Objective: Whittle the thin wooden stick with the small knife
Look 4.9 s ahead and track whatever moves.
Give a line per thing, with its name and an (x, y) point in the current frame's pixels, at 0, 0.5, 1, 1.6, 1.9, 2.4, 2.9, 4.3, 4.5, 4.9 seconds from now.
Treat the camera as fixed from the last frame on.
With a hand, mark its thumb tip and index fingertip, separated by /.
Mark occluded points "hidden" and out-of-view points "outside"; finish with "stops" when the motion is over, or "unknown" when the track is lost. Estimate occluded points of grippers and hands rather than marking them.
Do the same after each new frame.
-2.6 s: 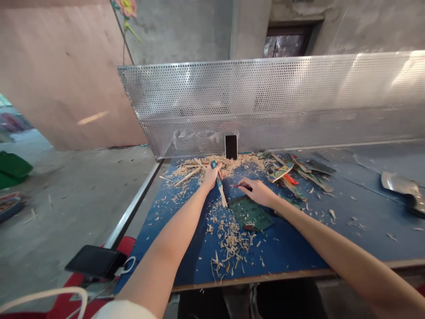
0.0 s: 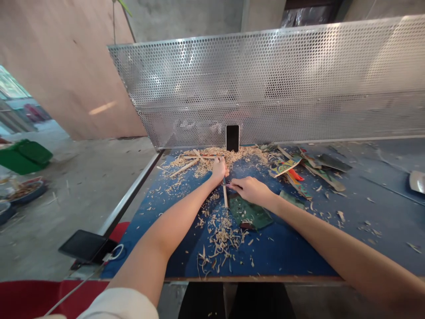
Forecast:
thin wooden stick: (224, 186) (224, 186) (223, 185) (223, 184) (224, 184) (224, 185) hidden (220, 181) (220, 180) (219, 177)
small knife with dark red handle: (234, 186) (235, 187) (235, 187) (235, 191) (235, 194) (236, 198) (241, 215) (241, 201) (237, 192) (234, 192)
right hand: (230, 186)/(231, 191) (230, 187)/(233, 191) (232, 187)/(233, 191) (231, 190)/(232, 195) (230, 194)/(235, 201) (231, 198)/(240, 205) (236, 214)/(243, 217) (234, 206)/(240, 209) (232, 193)/(234, 197) (229, 194)/(228, 196)

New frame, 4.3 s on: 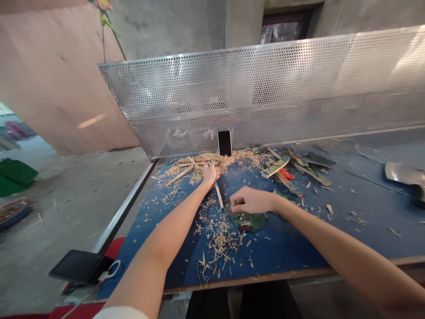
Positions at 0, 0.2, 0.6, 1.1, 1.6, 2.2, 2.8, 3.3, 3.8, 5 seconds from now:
thin wooden stick: (216, 186) (216, 185) (215, 182) (215, 182) (215, 183) (214, 181) stops
small knife with dark red handle: (237, 204) (233, 195) (230, 195) (230, 196) (230, 199) (230, 193) (229, 196) (228, 191) (225, 193) (225, 194)
right hand: (231, 209)/(237, 211) (228, 197)/(230, 200) (225, 198)/(225, 200) (225, 198)/(228, 202) (226, 201)/(232, 207) (228, 195)/(226, 195) (227, 198)/(230, 205) (228, 192)/(226, 195) (220, 193)/(222, 195) (222, 194)/(224, 200)

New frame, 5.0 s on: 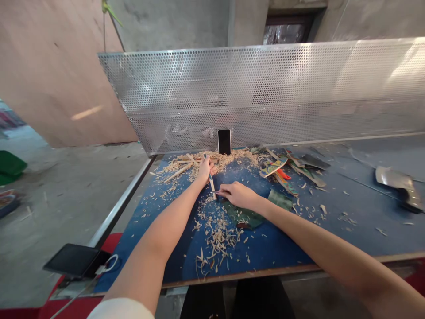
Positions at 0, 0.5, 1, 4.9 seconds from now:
left hand: (211, 149)/(210, 159) (210, 149)/(210, 159) (208, 150)/(208, 158) (222, 154)/(216, 158)
right hand: (220, 193)/(223, 198) (225, 192)/(225, 196) (226, 197)/(228, 202) (226, 187)/(228, 190)

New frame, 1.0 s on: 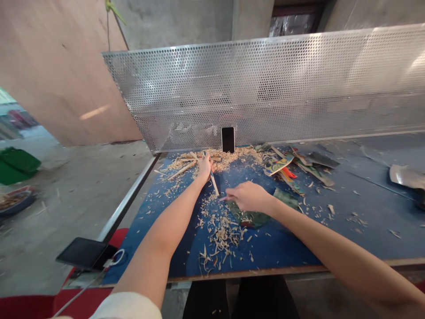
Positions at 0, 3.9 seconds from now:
small knife with dark red handle: (229, 198) (231, 185)
left hand: (211, 148)/(211, 156) (225, 152)/(219, 156)
right hand: (229, 195)/(230, 200) (229, 185)/(230, 188)

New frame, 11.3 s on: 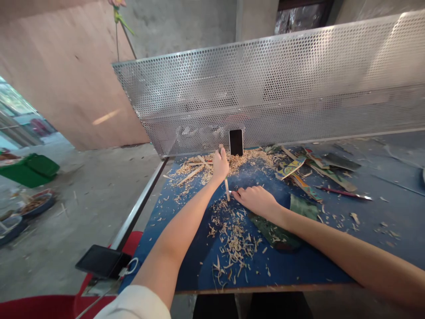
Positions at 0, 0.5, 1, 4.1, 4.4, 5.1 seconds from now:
dark green sheet: (275, 231) (275, 231) (279, 237) (285, 246) stops

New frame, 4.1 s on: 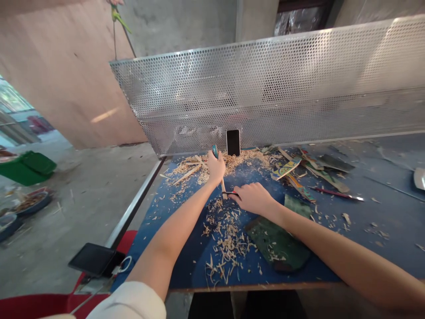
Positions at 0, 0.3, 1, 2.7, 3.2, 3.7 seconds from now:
thin wooden stick: hidden (223, 175) (226, 172) (224, 177) (229, 186) (228, 188)
right hand: (231, 194)/(237, 194) (232, 195)/(238, 194) (231, 198)/(238, 199) (233, 193)/(237, 191) (232, 183)/(242, 188) (236, 187)/(240, 190)

